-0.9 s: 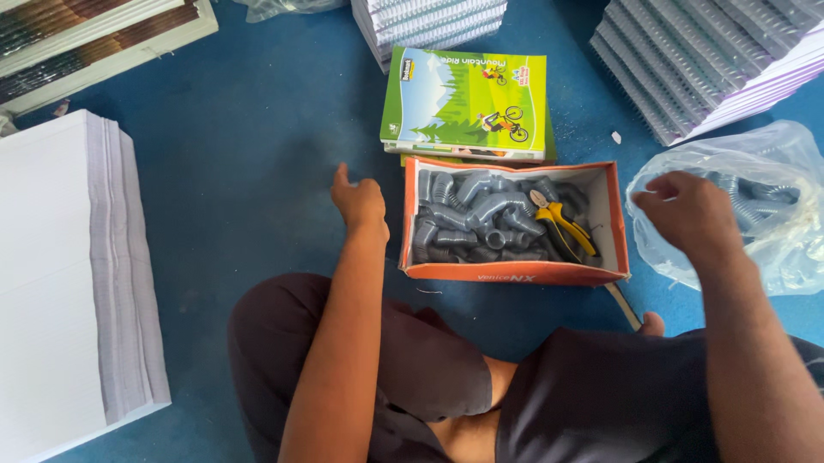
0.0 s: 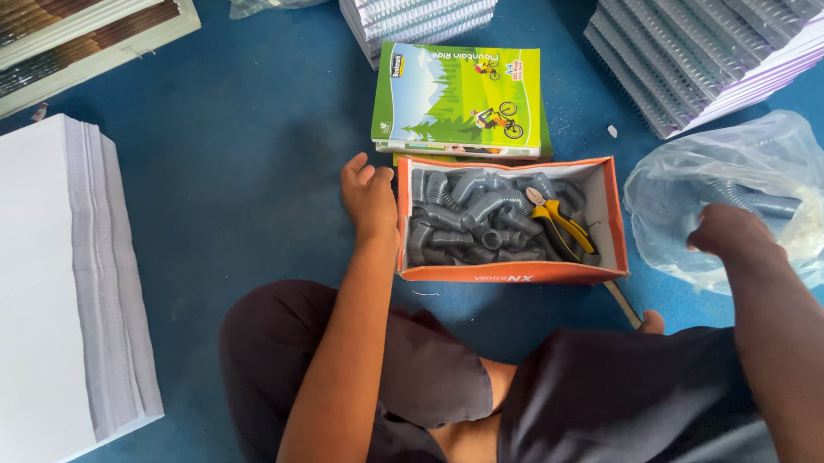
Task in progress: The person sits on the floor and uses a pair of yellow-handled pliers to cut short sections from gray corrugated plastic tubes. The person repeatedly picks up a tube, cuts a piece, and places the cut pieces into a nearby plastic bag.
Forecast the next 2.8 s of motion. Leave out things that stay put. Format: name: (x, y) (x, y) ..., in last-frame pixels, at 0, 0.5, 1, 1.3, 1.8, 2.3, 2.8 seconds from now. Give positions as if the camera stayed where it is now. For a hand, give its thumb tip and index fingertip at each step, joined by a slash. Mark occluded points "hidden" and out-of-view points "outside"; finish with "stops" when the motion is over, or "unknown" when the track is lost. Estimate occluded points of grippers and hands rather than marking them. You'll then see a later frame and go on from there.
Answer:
bunch of long gray corrugated tubes: hidden hidden (714, 230) (712, 212) (774, 161) (702, 153) (564, 198)
left hand: (387, 170)/(363, 154) (390, 172)/(370, 155) (392, 170)/(370, 154) (391, 170)/(371, 153) (399, 165)/(382, 149) (423, 163)/(413, 146) (520, 191)/(538, 198)
right hand: (688, 247)/(701, 230) (637, 237)/(658, 222) (693, 214)/(721, 171) (687, 191)/(709, 195) (809, 146)/(758, 165) (738, 139)/(691, 128) (516, 245)/(510, 220)

